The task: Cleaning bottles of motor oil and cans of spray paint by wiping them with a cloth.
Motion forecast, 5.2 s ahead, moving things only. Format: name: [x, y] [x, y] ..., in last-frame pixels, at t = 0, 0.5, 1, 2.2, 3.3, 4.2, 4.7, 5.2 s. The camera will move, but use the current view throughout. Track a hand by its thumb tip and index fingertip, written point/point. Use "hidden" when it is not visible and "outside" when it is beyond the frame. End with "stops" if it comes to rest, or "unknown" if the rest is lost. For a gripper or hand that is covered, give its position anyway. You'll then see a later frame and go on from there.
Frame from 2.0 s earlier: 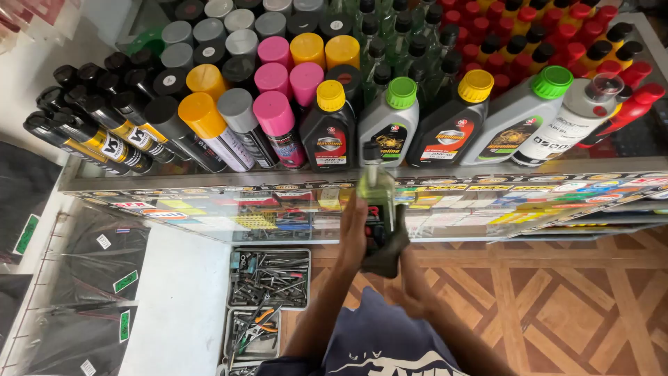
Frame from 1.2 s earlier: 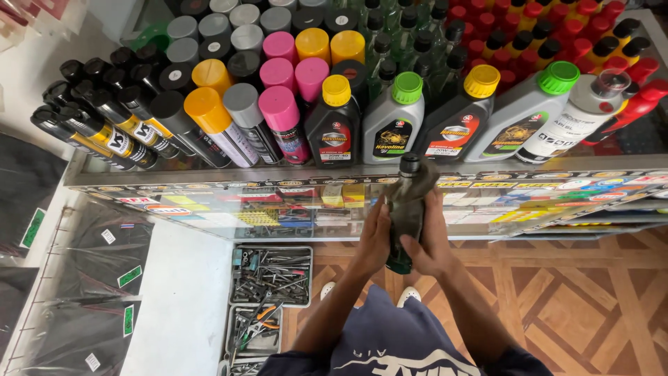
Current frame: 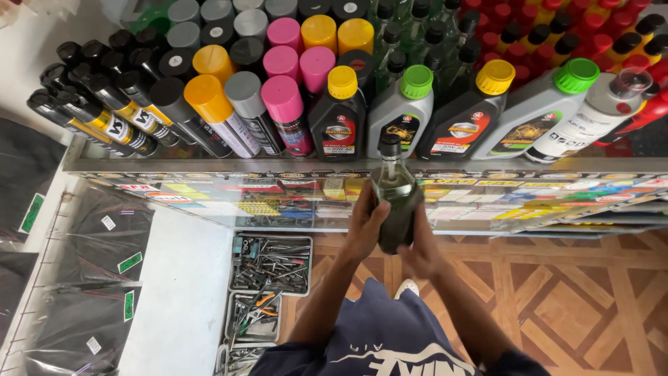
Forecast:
clear bottle of green oil with black cap: [392, 198] [385, 197] [373, 195] [371, 197] [383, 202] [364, 192] [373, 196] [370, 207]
dark olive cloth: [407, 219] [395, 226] [385, 240] [379, 246] [386, 192] [387, 241] [383, 196] [392, 243]
left hand: [388, 200]/[384, 172] [372, 194]/[374, 170] [354, 188]/[367, 174] [369, 201]/[370, 178] [373, 194]/[375, 175] [364, 190]/[358, 169] [372, 193]/[373, 185] [391, 221]/[373, 187]
right hand: [400, 247]/[422, 197] [379, 253]/[403, 199] [379, 273]/[385, 226] [376, 276]/[380, 224] [371, 235]/[391, 179] [380, 278]/[390, 225] [373, 245]/[388, 192] [433, 238]/[404, 231]

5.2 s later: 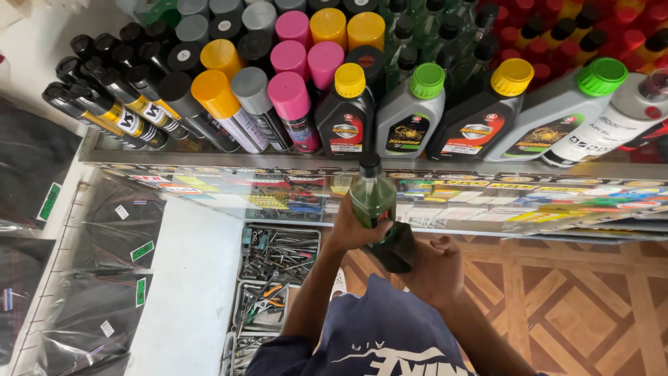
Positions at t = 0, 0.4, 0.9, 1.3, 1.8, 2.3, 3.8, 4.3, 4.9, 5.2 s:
clear bottle of green oil with black cap: [375, 209] [370, 200] [385, 224] [387, 221] [411, 232] [421, 213] outside outside outside outside
dark olive cloth: [396, 248] [426, 216] [384, 192] [404, 188] [444, 203] [461, 224] outside outside outside outside
left hand: [395, 225]/[379, 189] [391, 222]/[377, 186] [402, 249]/[380, 235] [403, 244]/[385, 202] [426, 258]/[412, 224] [438, 234]/[418, 203] outside outside outside [354, 9]/outside
right hand: [438, 244]/[409, 235] [420, 252]/[424, 219] [385, 212]/[394, 165] [386, 218]/[388, 190] [431, 212]/[437, 191] [451, 269]/[456, 225] outside outside outside [353, 6]/outside

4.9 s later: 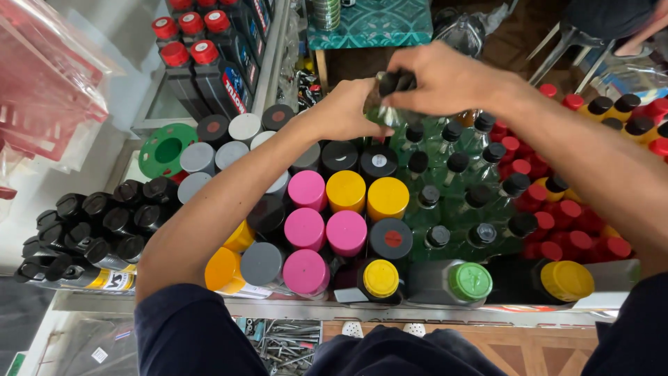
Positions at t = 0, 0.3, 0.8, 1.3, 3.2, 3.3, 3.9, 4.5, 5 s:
clear bottle of green oil with black cap: [383, 110] [382, 126] [383, 135] [382, 138] [382, 138] [382, 138] hidden hidden hidden
dark olive cloth: [405, 81] [397, 117] [396, 126] [387, 105] hidden outside outside outside outside
left hand: [385, 135]/[384, 103] [381, 139]/[380, 110] [377, 139]/[383, 98] [378, 141]/[379, 127] outside outside outside outside outside
right hand: [394, 102]/[391, 85] [381, 139]/[386, 118] [389, 144]/[392, 130] [388, 116]/[375, 94] unknown

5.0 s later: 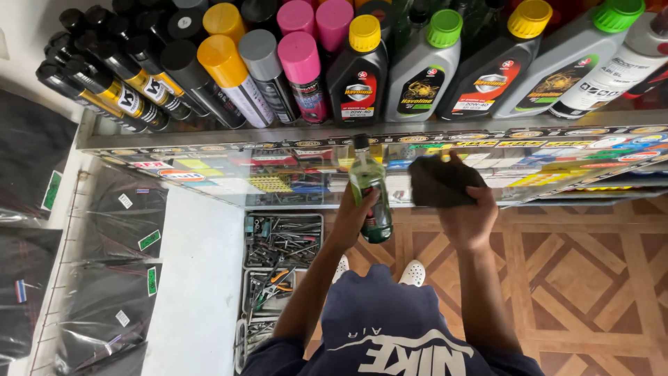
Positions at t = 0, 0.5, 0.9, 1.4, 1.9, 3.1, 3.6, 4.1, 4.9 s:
clear bottle of green oil with black cap: [369, 193] [394, 198] [387, 197] [379, 193] [382, 199] [392, 194] [394, 199] stops
dark olive cloth: [443, 182] [398, 199] [389, 196] [379, 225] [381, 215] [396, 198] [407, 179] [405, 199] [399, 180]
left hand: [381, 193]/[372, 176] [376, 181]/[395, 189] [382, 188]/[378, 174] [366, 182]/[365, 174] [372, 187]/[376, 176] [377, 193]/[383, 184] [398, 207]/[394, 189] [390, 187]/[379, 176] [383, 202]/[384, 188]
right hand: [461, 195]/[448, 156] [401, 208]/[418, 172] [380, 229]/[395, 191] [372, 264]/[383, 220] [365, 252]/[382, 213] [373, 231]/[391, 188] [388, 211]/[403, 171] [395, 227]/[412, 189] [380, 212]/[400, 172]

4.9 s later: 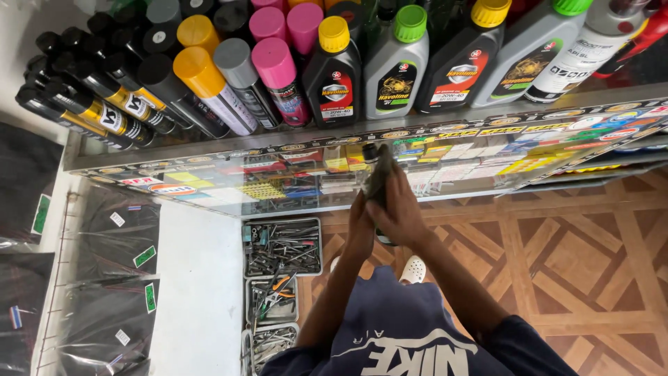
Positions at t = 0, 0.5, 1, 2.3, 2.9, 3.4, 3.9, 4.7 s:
clear bottle of green oil with black cap: [379, 195] [379, 197] [353, 185] [368, 185] [390, 218] [372, 202] [380, 220] [399, 157]
dark olive cloth: [380, 175] [394, 204] [380, 228] [387, 235] [385, 172] [372, 193] [395, 185] [426, 196]
left hand: [368, 198]/[368, 184] [388, 186]/[374, 185] [373, 189]/[350, 171] [384, 203]/[366, 168] [394, 236]/[388, 206] [390, 215]/[364, 183] [389, 243]/[374, 202] [414, 165]/[391, 143]
right hand: [364, 208]/[380, 168] [385, 224]/[395, 185] [375, 266]/[386, 216] [391, 222]/[389, 219] [376, 192]/[373, 164] [367, 208]/[374, 180] [389, 203]/[395, 201] [417, 197]/[423, 173]

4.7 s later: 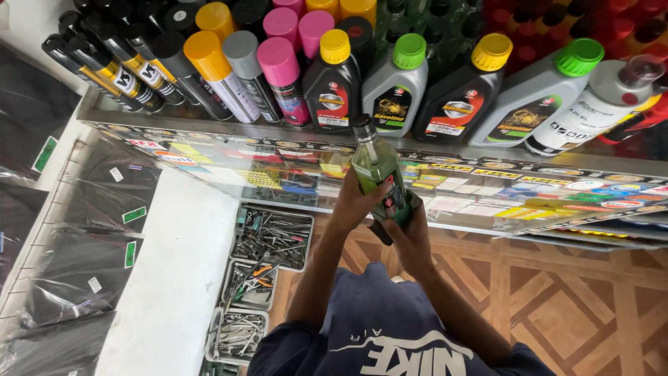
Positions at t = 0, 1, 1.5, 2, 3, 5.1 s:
clear bottle of green oil with black cap: [379, 175] outside outside outside outside hidden

